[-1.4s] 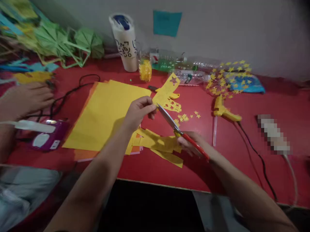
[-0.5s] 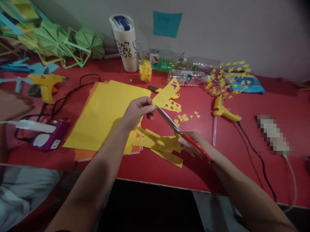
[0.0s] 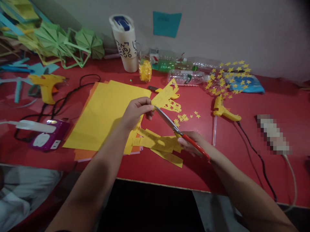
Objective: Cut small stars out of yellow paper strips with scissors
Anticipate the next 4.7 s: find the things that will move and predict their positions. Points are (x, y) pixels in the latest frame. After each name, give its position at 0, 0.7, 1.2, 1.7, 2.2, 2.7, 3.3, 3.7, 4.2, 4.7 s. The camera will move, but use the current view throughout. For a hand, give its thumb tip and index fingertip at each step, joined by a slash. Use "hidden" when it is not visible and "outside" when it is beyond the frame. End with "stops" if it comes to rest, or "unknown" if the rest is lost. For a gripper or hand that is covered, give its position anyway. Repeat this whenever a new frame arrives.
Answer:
yellow paper strip with drawn stars: (165, 95) (154, 88) (156, 90) (156, 89) (163, 89) (168, 91) (169, 98) (171, 98) (167, 110) (169, 112)
left hand: (154, 107)/(151, 109) (156, 107)/(157, 110) (158, 109)/(157, 111) (158, 108)/(157, 111) (157, 107)/(154, 111) (156, 107)/(152, 111) (155, 110)/(151, 113) (158, 108)/(157, 114) (155, 105)/(154, 110) (156, 106)/(154, 111)

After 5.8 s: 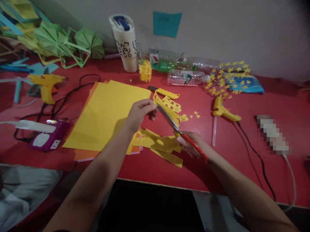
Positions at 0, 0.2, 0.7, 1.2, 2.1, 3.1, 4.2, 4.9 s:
red-handled scissors: (179, 131) (179, 131) (179, 132) (179, 133) (178, 134) (178, 134) (193, 120) (190, 122)
yellow paper strip with drawn stars: (169, 111) (169, 112) (168, 111) (169, 103) (171, 101) (171, 101) (175, 129) (175, 127)
left hand: (156, 106)/(154, 112) (156, 106)/(155, 112) (154, 104)/(153, 107) (156, 107)/(153, 108) (158, 110)/(152, 112) (158, 109)/(153, 110) (177, 120)/(171, 120) (173, 121)/(174, 121)
right hand: (173, 140)/(184, 145) (173, 139)/(183, 145) (173, 139)/(184, 144) (174, 139)/(182, 145) (172, 142)/(182, 146) (170, 141)/(181, 146) (178, 133)/(187, 132) (178, 140)/(184, 138)

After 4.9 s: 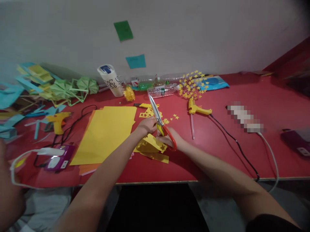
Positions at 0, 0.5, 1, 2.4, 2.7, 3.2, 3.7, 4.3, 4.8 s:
red-handled scissors: (161, 123) (174, 119) (176, 116) (162, 119) (166, 124) (169, 131) (166, 132) stops
yellow paper strip with drawn stars: (156, 131) (155, 125) (157, 125) (146, 117) (144, 119) (143, 118) (146, 118) stops
left hand: (156, 127)/(158, 126) (141, 120)/(140, 125) (157, 127)/(153, 129) (147, 116)/(144, 118) (144, 117)/(144, 119) (143, 118)/(143, 121) (147, 121)/(147, 123) stops
right hand: (155, 139)/(160, 137) (161, 128)/(166, 128) (162, 123)/(166, 124) (156, 128)/(168, 128) (163, 133)/(174, 133) (166, 142)/(175, 140) (164, 141)/(173, 142) (164, 139)/(175, 141) (163, 138)/(175, 141)

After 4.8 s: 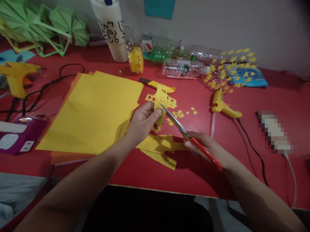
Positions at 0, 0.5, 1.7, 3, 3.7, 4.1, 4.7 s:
yellow paper strip with drawn stars: (160, 106) (160, 106) (160, 107) (158, 117) (162, 112) stops
left hand: (161, 110)/(159, 115) (161, 110)/(159, 115) (159, 107)/(156, 119) (159, 115)/(156, 122) (165, 112)/(161, 125) (166, 111)/(163, 125) (168, 111)/(164, 126)
right hand: (182, 143)/(193, 148) (182, 143)/(193, 148) (181, 143)/(193, 146) (184, 150)/(194, 152) (185, 147)/(187, 154) (184, 150)/(184, 155) (182, 148)/(187, 157)

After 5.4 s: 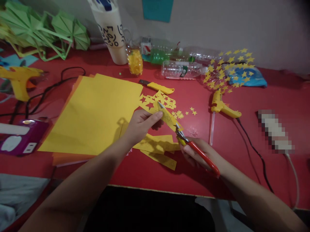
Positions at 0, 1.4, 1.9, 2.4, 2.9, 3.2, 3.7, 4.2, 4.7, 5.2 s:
red-handled scissors: (183, 136) (184, 136) (184, 138) (190, 133) (184, 136) stops
yellow paper strip with drawn stars: (161, 112) (152, 105) (153, 104) (158, 96) (150, 103) (150, 104) stops
left hand: (164, 111)/(162, 125) (152, 107)/(148, 113) (152, 107)/(148, 112) (168, 121)/(162, 122) (153, 105)/(156, 114) (154, 106)/(156, 115) stops
right hand: (180, 146)/(189, 157) (181, 149)/(192, 154) (181, 149)/(193, 156) (187, 140)/(192, 153) (180, 146)/(190, 152) (180, 149)/(188, 154) (180, 147)/(188, 153) (179, 146)/(188, 152) (179, 145)/(187, 152) (177, 144)/(185, 151)

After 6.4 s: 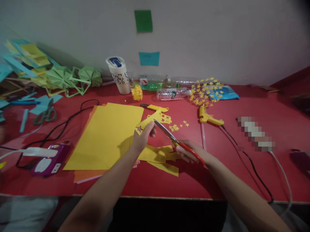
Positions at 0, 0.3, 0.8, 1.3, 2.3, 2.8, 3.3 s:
yellow paper strip with drawn stars: (149, 121) (149, 121) (155, 119) (160, 119) (160, 123) stops
left hand: (153, 120)/(155, 127) (151, 121)/(150, 118) (151, 120)/(149, 120) (158, 121)/(156, 124) (160, 124)/(157, 131) stops

